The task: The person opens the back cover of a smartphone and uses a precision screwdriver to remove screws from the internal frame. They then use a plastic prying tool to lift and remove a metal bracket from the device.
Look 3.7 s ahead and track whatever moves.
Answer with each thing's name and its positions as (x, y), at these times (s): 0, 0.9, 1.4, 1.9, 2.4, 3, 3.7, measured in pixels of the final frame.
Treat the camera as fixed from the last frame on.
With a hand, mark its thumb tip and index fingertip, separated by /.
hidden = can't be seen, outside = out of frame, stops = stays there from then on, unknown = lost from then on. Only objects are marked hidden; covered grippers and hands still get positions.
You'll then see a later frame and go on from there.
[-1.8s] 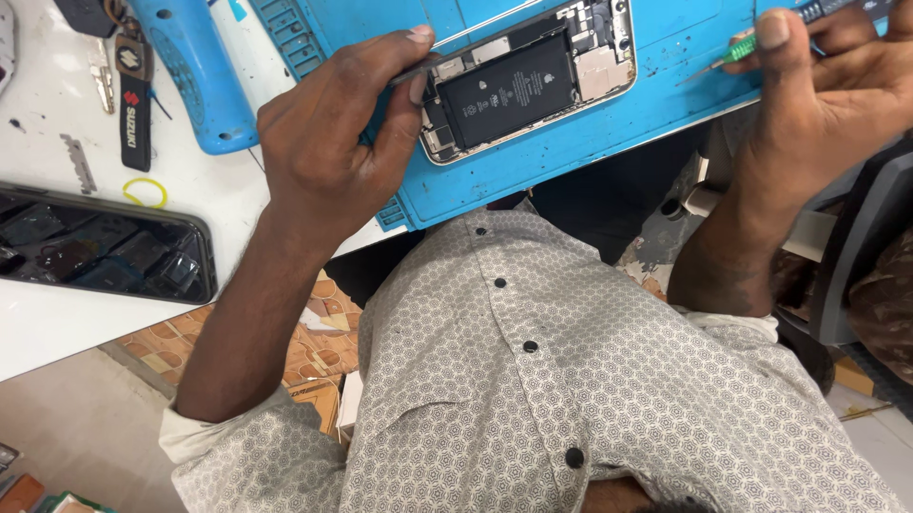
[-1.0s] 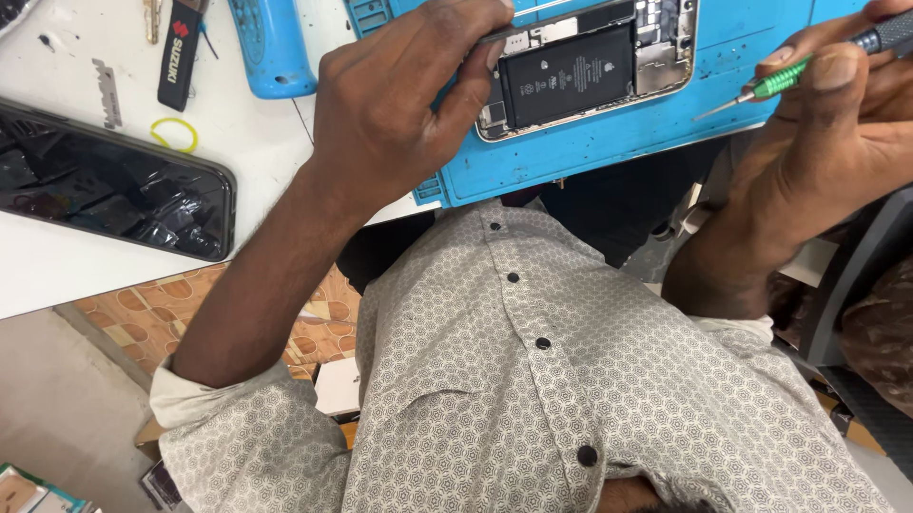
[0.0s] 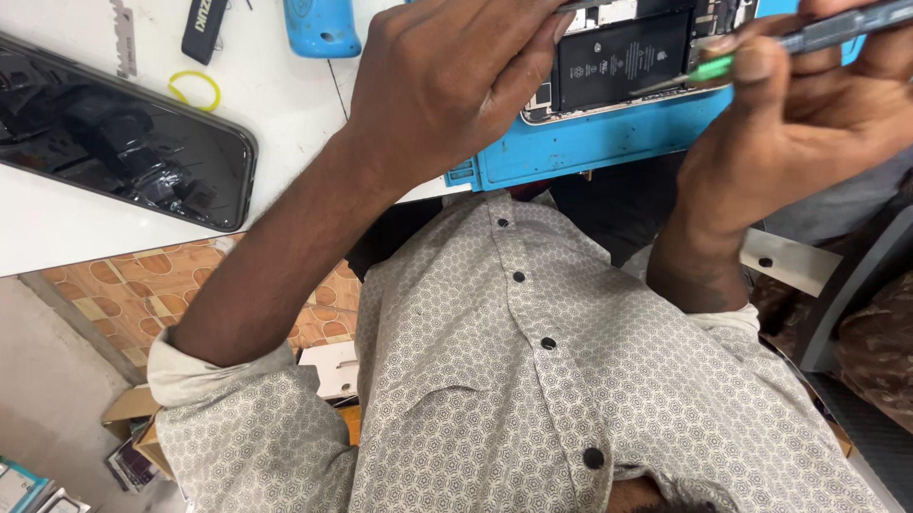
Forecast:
green-tipped precision screwdriver: (827, 31) outside (834, 33) (776, 27) (766, 28) (767, 31) (751, 41)
left hand: (546, 33)/outside (535, 15)/outside (538, 23)/outside (550, 27)/outside (542, 41)/outside (545, 40)/(569, 2) (544, 38)/(560, 16)
right hand: (757, 39)/outside outside (780, 29)/outside (723, 25)/(828, 34) (716, 27)/(813, 26) (710, 40)/(838, 34) (687, 37)/(853, 46)

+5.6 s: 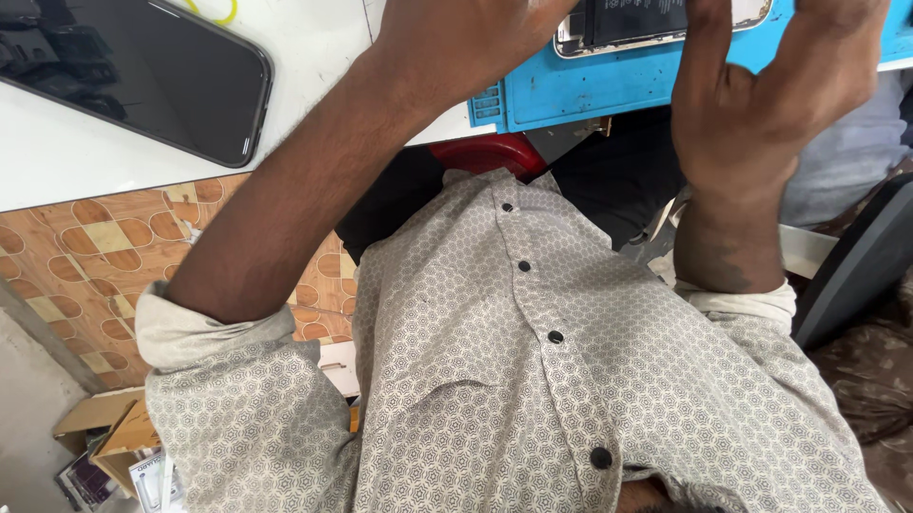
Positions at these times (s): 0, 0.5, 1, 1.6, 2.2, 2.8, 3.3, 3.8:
green-tipped precision screwdriver: hidden hidden hidden hidden hidden hidden (836, 2) (825, 18)
right hand: (707, 5)/outside (696, 0)/outside outside outside outside outside/(812, 1) (786, 7)/outside (770, 33)/(808, 4)

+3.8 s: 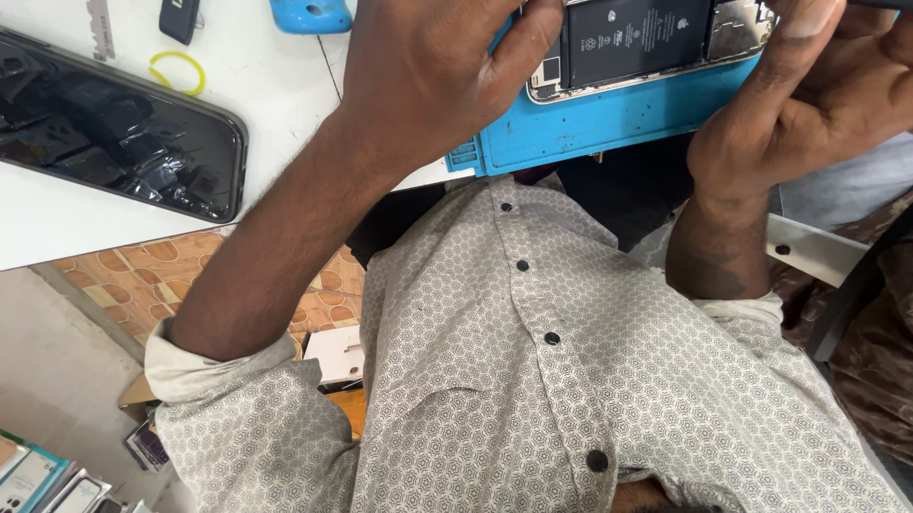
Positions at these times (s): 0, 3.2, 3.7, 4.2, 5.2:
green-tipped precision screwdriver: (870, 3) hidden hidden hidden (840, 119)
opened smartphone with exposed battery: (646, 38) (622, 1) (619, 1) outside outside
left hand: (533, 7)/outside outside/(502, 19) outside/(502, 18) outside/(501, 15) outside

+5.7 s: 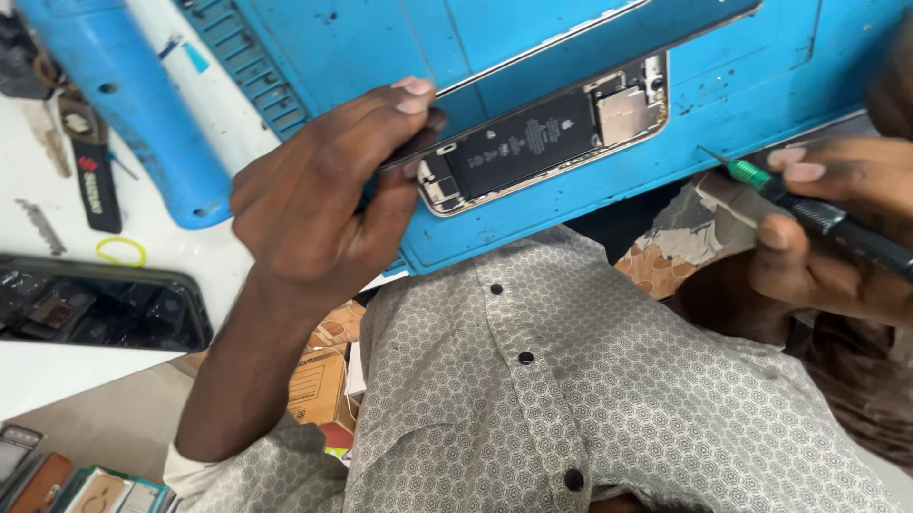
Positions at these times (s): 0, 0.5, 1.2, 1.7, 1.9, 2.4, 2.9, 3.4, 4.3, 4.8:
green-tipped precision screwdriver: (827, 221) (870, 155) (883, 134) (895, 59) (894, 58) (888, 58) (818, 107) (710, 96) (710, 98) (702, 112)
opened smartphone with exposed battery: (542, 128) (538, 123) (536, 129) (535, 133) (536, 133) (537, 132) (529, 144) (509, 159) (501, 161) (500, 163)
left hand: (398, 128)/(409, 97) (395, 123)/(394, 99) (400, 129)/(398, 108) (402, 132)/(400, 111) (403, 134)/(401, 113) (404, 133)/(400, 111) (398, 139)/(400, 121) (392, 155)/(408, 125) (403, 161)/(409, 136) (403, 161)/(408, 137)
right hand: (770, 211)/(814, 166) (819, 130)/(863, 105) (829, 113)/(866, 94) (849, 57)/(849, 43) (845, 55)/(841, 44) (843, 60)/(844, 44) (832, 112)/(808, 91) (675, 103)/(732, 75) (656, 86)/(694, 76) (641, 101)/(696, 81)

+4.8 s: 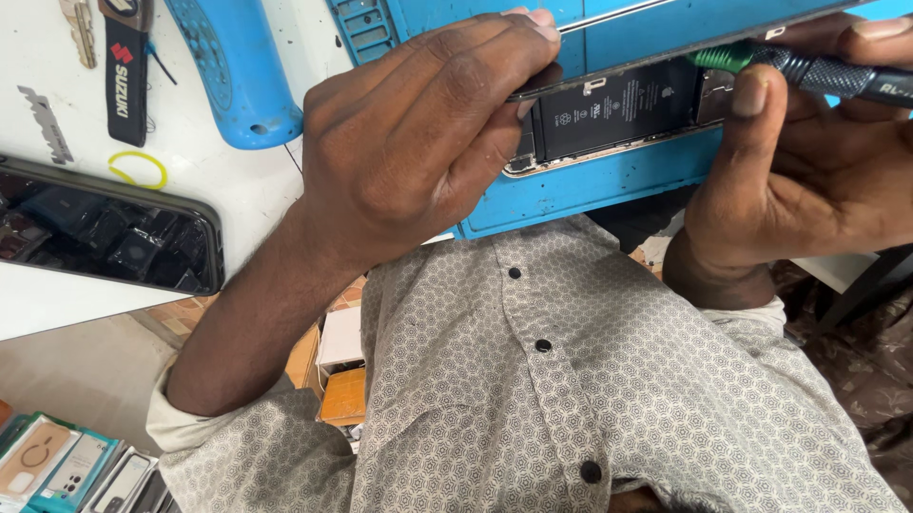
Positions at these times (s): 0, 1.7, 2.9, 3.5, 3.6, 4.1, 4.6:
green-tipped precision screwdriver: (835, 77) (728, 24) outside outside outside (793, 19) (857, 56)
opened smartphone with exposed battery: (628, 100) (628, 123) (627, 100) (627, 89) (627, 88) (628, 99) (621, 147)
left hand: (495, 91)/(536, 50) (516, 66)/(506, 67) (517, 53)/(479, 85) (513, 45)/(486, 69) (513, 44)/(486, 69) (513, 53)/(475, 89) (485, 107)/(494, 96)
right hand: (758, 61)/(840, 39) (799, 37)/(802, 46) (775, 9)/(804, 56) (785, 3)/(807, 55) (786, 3)/(807, 55) (798, 76)/(821, 87) unknown

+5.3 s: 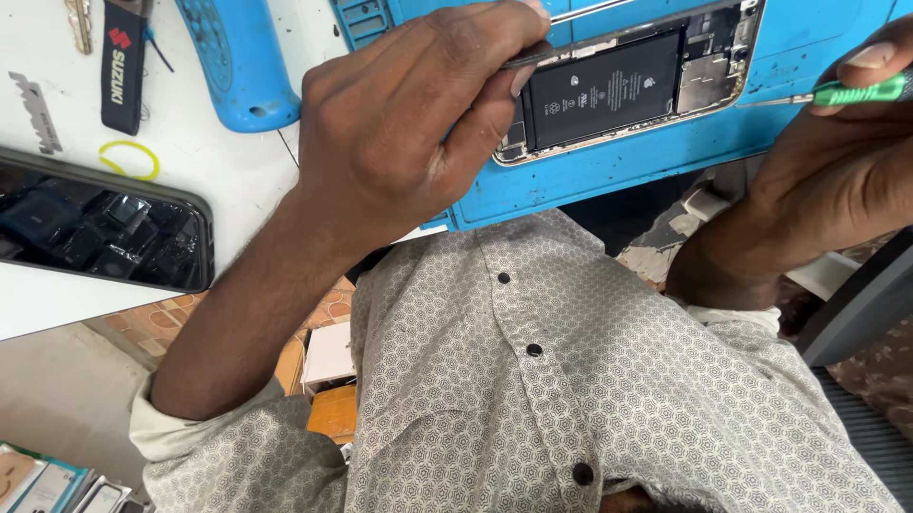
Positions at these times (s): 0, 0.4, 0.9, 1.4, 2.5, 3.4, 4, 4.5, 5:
green-tipped precision screwdriver: (877, 93) (866, 66) (824, 46) (858, 14) (835, 12) (824, 16) (825, 34) (754, 59) outside
opened smartphone with exposed battery: (622, 83) (621, 101) (633, 97) (629, 88) (612, 84) (613, 81) (613, 81) (607, 67) (632, 26)
left hand: (494, 73)/(522, 29) (490, 81)/(508, 45) (500, 67)/(519, 34) (504, 53)/(518, 26) (498, 52)/(511, 11) (494, 46)/(510, 7) (494, 40)/outside (506, 6)/outside outside
right hand: outside/(872, 89) outside/(863, 117) (869, 67)/(868, 54) (749, 22)/outside (734, 15)/outside (727, 21)/outside (719, 22)/outside (674, 28)/(911, 15) outside

